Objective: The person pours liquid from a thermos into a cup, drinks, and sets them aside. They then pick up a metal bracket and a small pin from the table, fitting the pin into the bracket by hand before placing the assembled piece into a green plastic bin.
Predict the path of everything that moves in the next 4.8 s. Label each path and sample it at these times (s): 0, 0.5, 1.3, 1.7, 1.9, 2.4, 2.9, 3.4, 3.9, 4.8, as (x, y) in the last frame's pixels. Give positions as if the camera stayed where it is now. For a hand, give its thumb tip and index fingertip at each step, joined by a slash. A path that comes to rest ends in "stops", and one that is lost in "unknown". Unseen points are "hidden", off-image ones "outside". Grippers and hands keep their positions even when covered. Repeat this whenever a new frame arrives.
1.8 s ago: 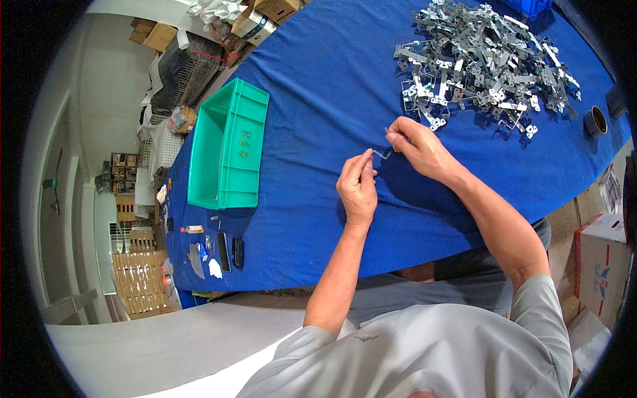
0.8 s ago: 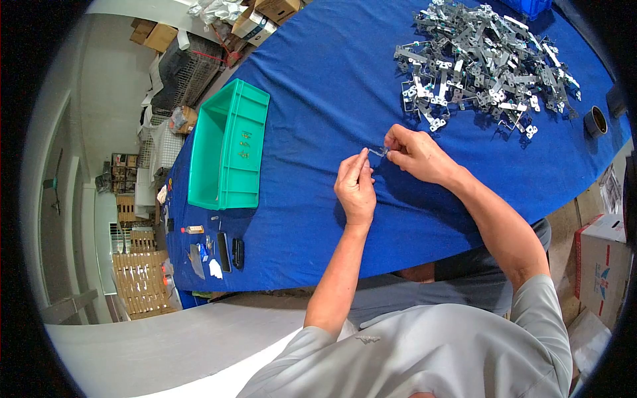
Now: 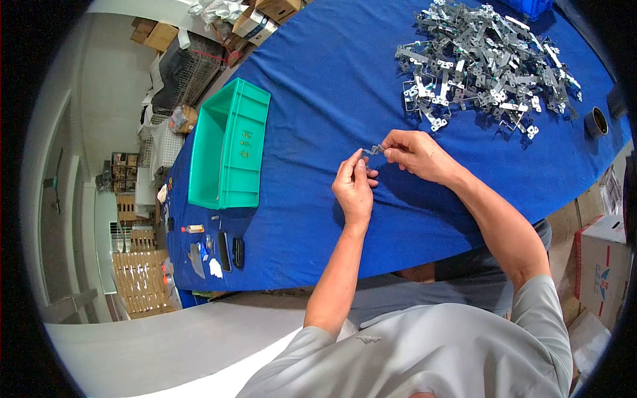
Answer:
bent metal bracket: (369, 152) (374, 152) (365, 145) (267, 138) (266, 145) stops
bent metal bracket: hidden hidden hidden hidden hidden (399, 101) (352, 157) (366, 168) (367, 170) (372, 155)
left hand: (361, 161)/(361, 150) (364, 160)/(364, 149) (350, 157)/(352, 147) (272, 141)/(262, 133) (321, 117)/(308, 103) (404, 119)/(392, 65) (358, 176)/(351, 144) (360, 161)/(354, 150) (362, 153)/(365, 139) (365, 155)/(367, 145)

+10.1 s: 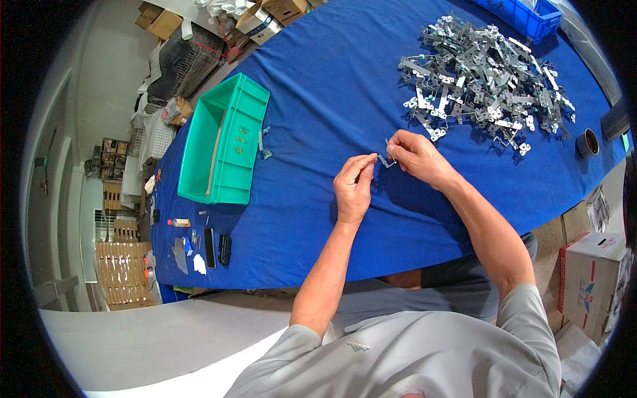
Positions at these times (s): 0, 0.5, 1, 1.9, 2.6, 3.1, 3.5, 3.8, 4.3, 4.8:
bent metal bracket: (383, 161) (365, 155) (373, 155) (363, 154) (376, 157) (375, 156) (367, 155) (374, 155) (383, 161) (370, 156)
left hand: (371, 164)/(375, 155) (359, 160)/(360, 150) (361, 161)/(363, 151) (358, 158)/(359, 150) (362, 163)/(366, 155) (365, 162)/(367, 154) (361, 161)/(362, 151) (362, 161)/(365, 152) (369, 164)/(374, 155) (362, 160)/(365, 152)

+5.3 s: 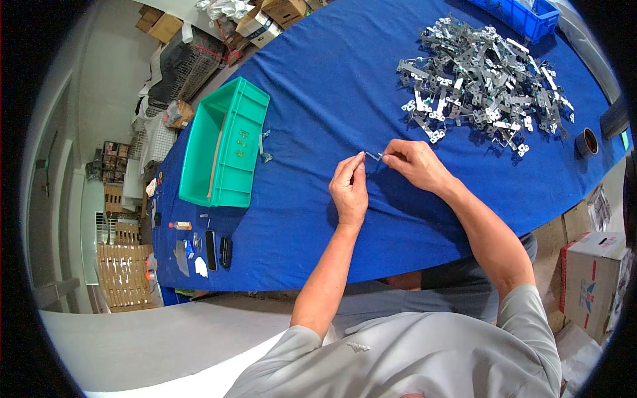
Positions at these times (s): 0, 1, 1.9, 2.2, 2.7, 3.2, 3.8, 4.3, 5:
small metal pin: (380, 155) (377, 152) (383, 158) (380, 157) (377, 156) (382, 155) (390, 134) (378, 155) hidden
right hand: (385, 160)/(389, 158) (384, 158)/(384, 160) (386, 161)/(388, 156) (388, 149)/(390, 145) (383, 162)/(384, 163) (386, 161)/(390, 159) (390, 143)/(393, 144) (384, 161)/(386, 161) (385, 155)/(387, 151)

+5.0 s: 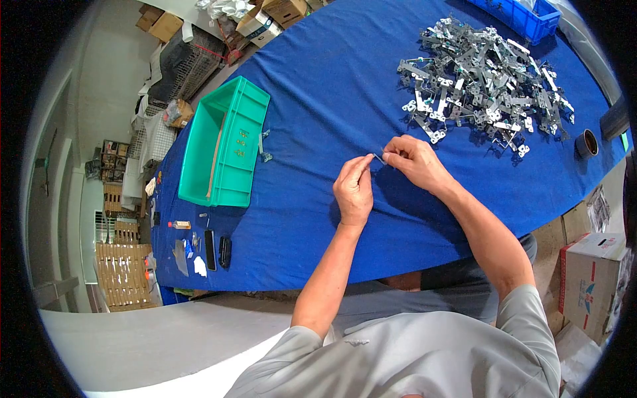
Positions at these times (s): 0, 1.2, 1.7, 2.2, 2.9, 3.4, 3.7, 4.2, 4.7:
bent metal bracket: (378, 158) (375, 158) (371, 156) (370, 164) (365, 169) (364, 170) (364, 170) (371, 163) (379, 165)
left hand: (366, 167)/(370, 155) (364, 166)/(366, 155) (359, 164)/(360, 152) (362, 169)/(358, 158) (354, 162)/(351, 146) (360, 163)/(358, 151) (362, 163)/(362, 152) (364, 165)/(361, 153) (370, 167)/(372, 159)
right hand: (386, 156)/(387, 151) (384, 161)/(387, 160) (386, 156)/(388, 152) (383, 162)/(384, 155) (382, 176)/(382, 173) (383, 163)/(385, 168) stops

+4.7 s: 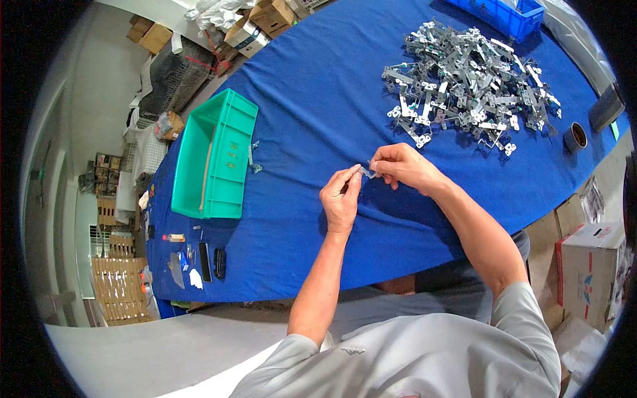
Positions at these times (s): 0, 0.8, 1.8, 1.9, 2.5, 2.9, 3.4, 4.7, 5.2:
bent metal bracket: (366, 172) (355, 168) (359, 168) (354, 167) (359, 166) (365, 170) (359, 166) (368, 173) (358, 167)
right hand: (372, 167)/(373, 172) (372, 170)/(374, 172) (373, 156)/(375, 163) (370, 164)/(372, 170) (374, 167)/(377, 168) (373, 165)/(373, 171) (372, 159)/(375, 166) (377, 149)/(377, 155) (367, 170)/(369, 176)

